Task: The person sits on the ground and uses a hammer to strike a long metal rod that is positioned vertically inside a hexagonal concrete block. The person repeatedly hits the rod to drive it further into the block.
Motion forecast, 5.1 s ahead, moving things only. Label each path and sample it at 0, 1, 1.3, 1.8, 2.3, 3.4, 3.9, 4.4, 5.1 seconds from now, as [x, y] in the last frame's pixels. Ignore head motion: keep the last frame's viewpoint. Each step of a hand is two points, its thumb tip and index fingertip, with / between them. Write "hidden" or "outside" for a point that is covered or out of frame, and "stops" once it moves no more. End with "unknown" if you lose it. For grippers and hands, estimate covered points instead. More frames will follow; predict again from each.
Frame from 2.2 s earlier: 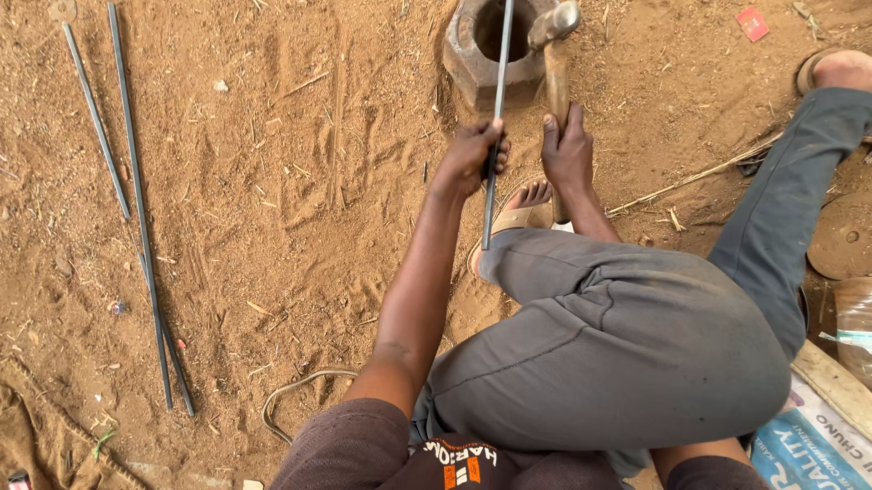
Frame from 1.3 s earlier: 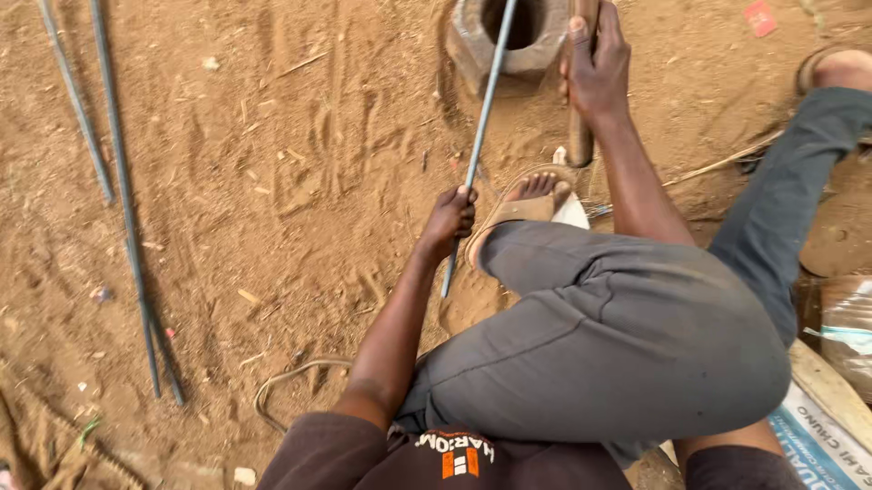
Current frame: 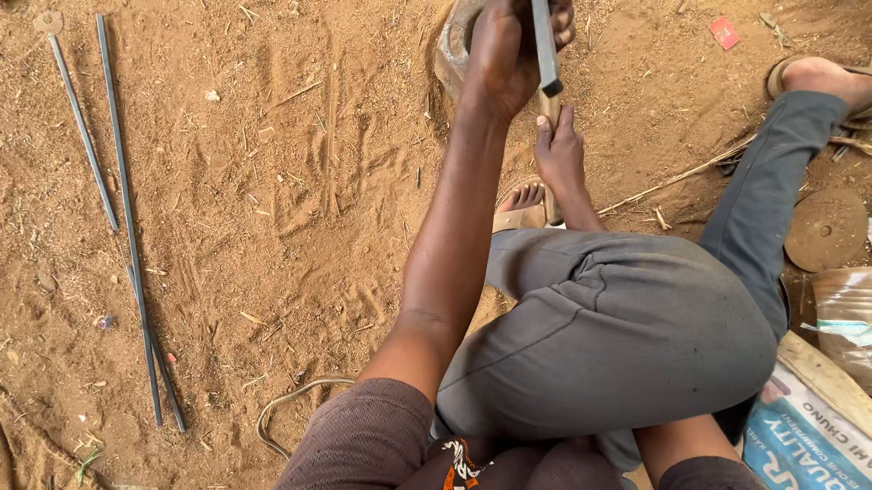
long grey metal rod: [544, 34] [497, 96] [482, 96] [478, 87] [480, 92] [514, 44] [526, 20] outside [490, 47]
wooden-handled hammer: [550, 109] [548, 90] [548, 90] [569, 70] [558, 63] [552, 86] [551, 89] [553, 90] [550, 74]
left hand: outside [483, 114]/[507, 128] [475, 147]/[487, 152] [469, 107]/[477, 120] [470, 103]/[479, 117] [508, 4]/[522, 22] unknown
right hand: [542, 121]/[552, 115] [543, 122]/[551, 116] [542, 123]/[552, 116] [555, 86]/[561, 71] [548, 59]/[548, 52] [544, 122]/[555, 117] [545, 127]/[559, 119] [545, 127]/[558, 120] [542, 107]/[548, 104]

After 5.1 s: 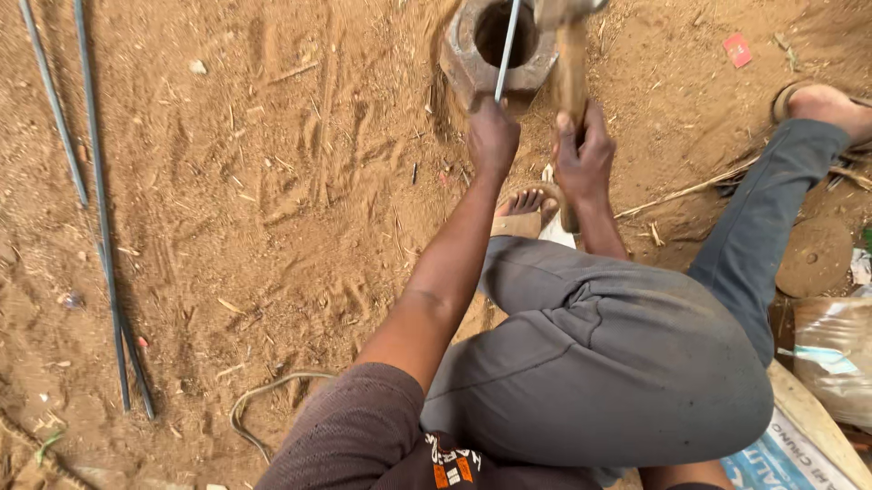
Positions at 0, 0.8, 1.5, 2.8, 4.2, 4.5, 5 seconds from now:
long grey metal rod: [508, 44] [509, 53] [516, 17] [521, 50] [471, 150] [471, 187] [468, 190]
wooden-handled hammer: [572, 79] [564, 56] [571, 84] [567, 86] [567, 44] stops
left hand: [500, 106]/[500, 109] [505, 98]/[507, 108] [504, 99]/[508, 107] [517, 67]/[528, 78] [429, 253]/[437, 268] [418, 301]/[423, 314] [383, 366]/[388, 380]
right hand: [562, 113]/[566, 109] [551, 75]/[559, 75] [561, 114]/[576, 113] [557, 121]/[569, 119] [555, 55]/[567, 40] [553, 73]/[559, 73] [559, 63]/[565, 62]

